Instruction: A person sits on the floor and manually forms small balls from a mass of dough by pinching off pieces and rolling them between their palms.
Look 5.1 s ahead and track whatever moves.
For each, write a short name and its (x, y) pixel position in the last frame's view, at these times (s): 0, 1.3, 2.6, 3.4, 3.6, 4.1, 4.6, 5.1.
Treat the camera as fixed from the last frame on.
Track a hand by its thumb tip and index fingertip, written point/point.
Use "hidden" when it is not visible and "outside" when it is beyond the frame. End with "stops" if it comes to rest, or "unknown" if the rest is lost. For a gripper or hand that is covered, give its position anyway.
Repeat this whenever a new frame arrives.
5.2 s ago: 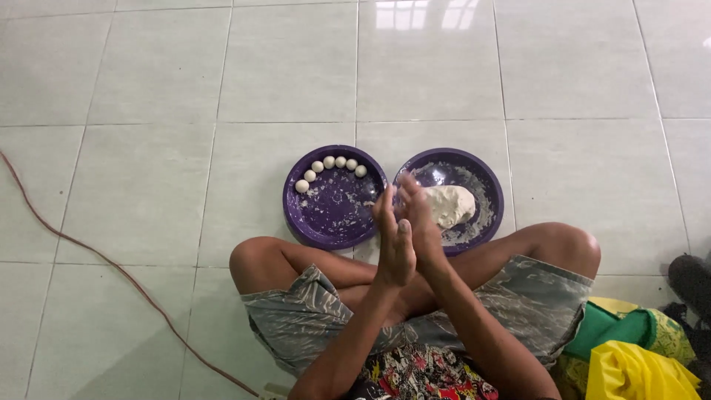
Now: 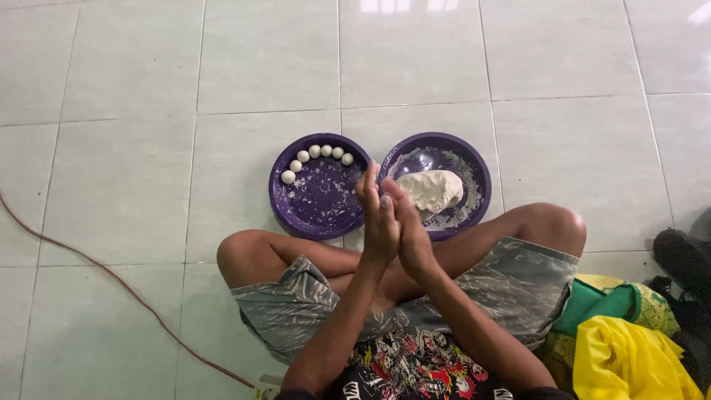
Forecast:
left hand: (388, 201)/(378, 168) (392, 206)/(386, 173) (378, 209)/(374, 169) (390, 210)/(380, 174) (379, 218)/(372, 183) (367, 214)/(361, 177) (372, 208)/(367, 170) (367, 212)/(361, 168)
right hand: (408, 203)/(390, 184) (420, 180)/(403, 154) (401, 200)/(385, 180) (408, 210)/(394, 190) (416, 193)/(395, 165) (392, 201)/(377, 177) (399, 197)/(379, 168) (389, 199)/(386, 171)

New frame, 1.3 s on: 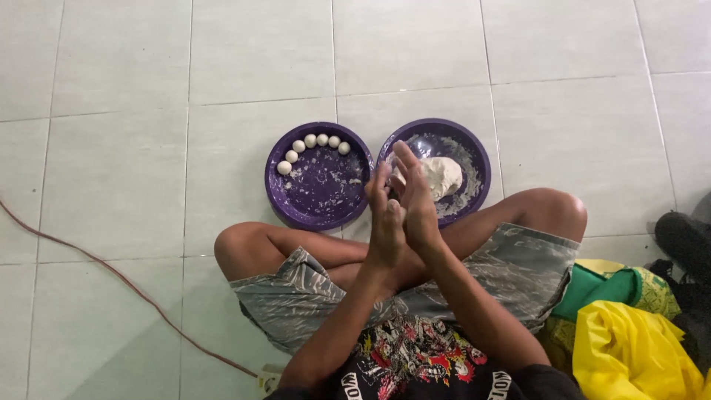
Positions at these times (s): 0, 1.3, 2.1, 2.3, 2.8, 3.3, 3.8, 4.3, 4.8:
left hand: (388, 198)/(381, 165) (373, 201)/(369, 160) (385, 201)/(375, 166) (375, 210)/(367, 175) (363, 206)/(356, 169) (367, 200)/(361, 161) (361, 205)/(355, 160) (365, 200)/(354, 159) (378, 211)/(369, 167)
right hand: (415, 171)/(397, 144) (396, 191)/(379, 171) (403, 201)/(389, 181) (411, 184)/(390, 156) (387, 192)/(371, 169) (393, 189)/(373, 160) (384, 190)/(380, 163) (381, 201)/(370, 173) (396, 186)/(380, 157)

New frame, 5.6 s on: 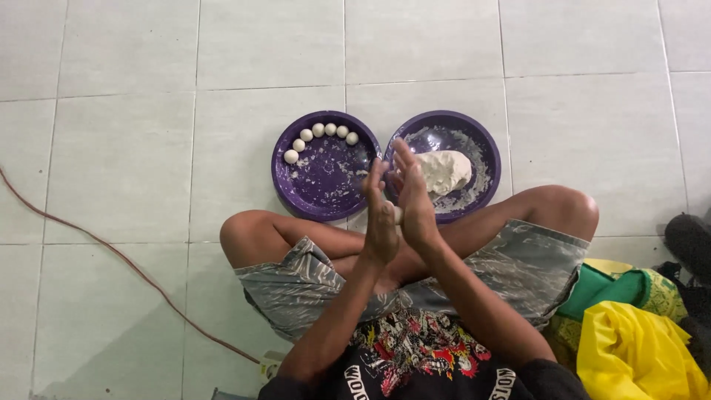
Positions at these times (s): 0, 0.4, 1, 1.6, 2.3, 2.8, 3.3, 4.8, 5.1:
small white dough ball: (397, 214) (379, 211) (369, 204) (380, 223) hidden hidden hidden hidden hidden
left hand: (386, 198)/(377, 157) (380, 194)/(377, 147) (367, 172)/(366, 129) (383, 207)/(382, 156) (407, 199)/(400, 156) (433, 186)/(435, 149) (425, 180)/(424, 139) (420, 167)/(420, 132) (389, 174)/(385, 140)
right hand: (415, 169)/(397, 141) (416, 166)/(396, 140) (412, 169)/(389, 143) (406, 177)/(392, 151) (427, 166)/(414, 141) unknown

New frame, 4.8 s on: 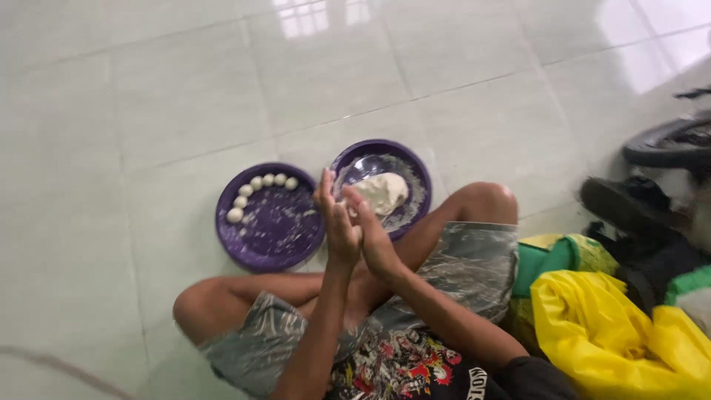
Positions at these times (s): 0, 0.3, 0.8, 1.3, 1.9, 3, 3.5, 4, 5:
small white dough ball: hidden hidden (275, 263) (272, 238) (242, 188) stops
large white dough mass: (379, 194) (379, 194) (379, 194) (379, 194) (379, 194) (379, 194) (373, 195) (370, 192) (362, 199)
left hand: (342, 198)/(336, 165) (316, 211)/(306, 180) (275, 214)/(261, 197) (279, 222)/(278, 214) (292, 211)/(288, 197) (319, 239)/(311, 227) (332, 232)/(323, 204) (331, 225)/(329, 205) (361, 209)/(353, 195)
right hand: (361, 201)/(344, 180) (338, 215)/(324, 201) (323, 227)/(308, 233) (312, 216)/(308, 216) (321, 215)/(320, 209) (340, 224)/(330, 206) (345, 223)/(345, 215) (362, 208)/(355, 202) (355, 191)/(354, 180)

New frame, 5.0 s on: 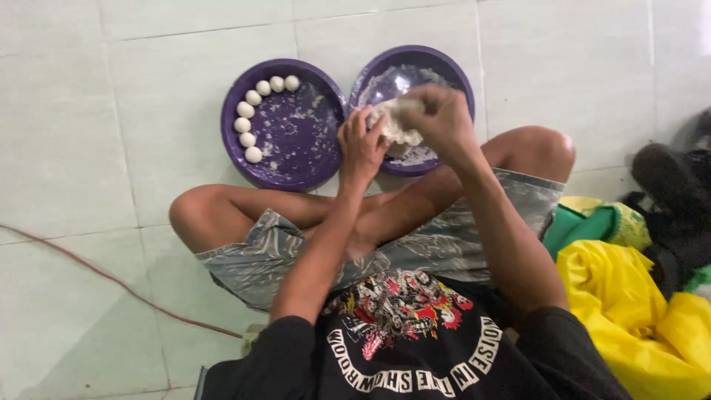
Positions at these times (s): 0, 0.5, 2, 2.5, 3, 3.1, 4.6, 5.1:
small white dough piece: hidden hidden (341, 146) (344, 143) (356, 145) (349, 147) hidden (351, 148)
left hand: (392, 134)/(386, 115) (371, 139)/(361, 114) (328, 131)/(346, 131) (340, 127)/(355, 128) (352, 127)/(364, 125) (338, 122)/(361, 130) (336, 138)/(343, 126) (333, 127)/(362, 128)
right hand: (399, 113)/(399, 99) (404, 99)/(407, 92) (380, 136)/(374, 130) (364, 140)/(362, 129) (364, 137)/(363, 129) (361, 139)/(362, 130) (384, 102)/(387, 103) (362, 139)/(363, 129)

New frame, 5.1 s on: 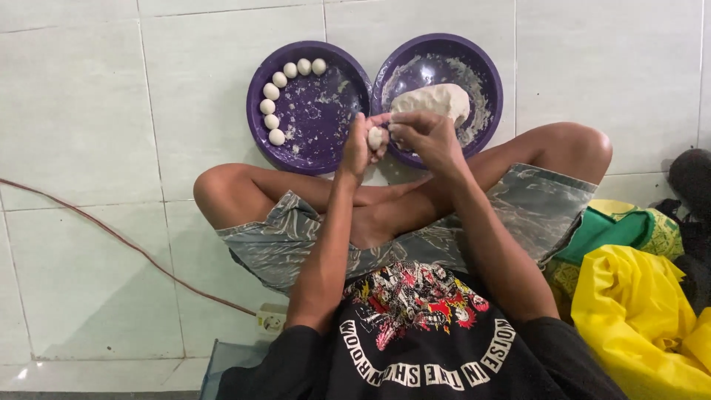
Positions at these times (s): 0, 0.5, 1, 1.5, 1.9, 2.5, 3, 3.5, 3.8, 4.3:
small white dough piece: (375, 138) (379, 133) (387, 146) (398, 161) (408, 165) (411, 167) (414, 169) (415, 174) (416, 177) hidden
left hand: (359, 115)/(388, 118) (362, 108)/(393, 98) (402, 124)/(404, 94) (388, 133)/(380, 88) (411, 140)/(388, 88) (389, 142)/(380, 80) (414, 174)/(400, 96) (411, 161)/(392, 86) (422, 188)/(401, 115) (386, 146)/(384, 66)
right hand: (390, 131)/(391, 119) (386, 134)/(382, 126) (396, 98)/(380, 107) (413, 121)/(394, 91) (429, 135)/(412, 101) (437, 142)/(423, 103) (455, 107)/(428, 63) (443, 122)/(424, 80) (456, 117)/(442, 70) (427, 140)/(413, 98)

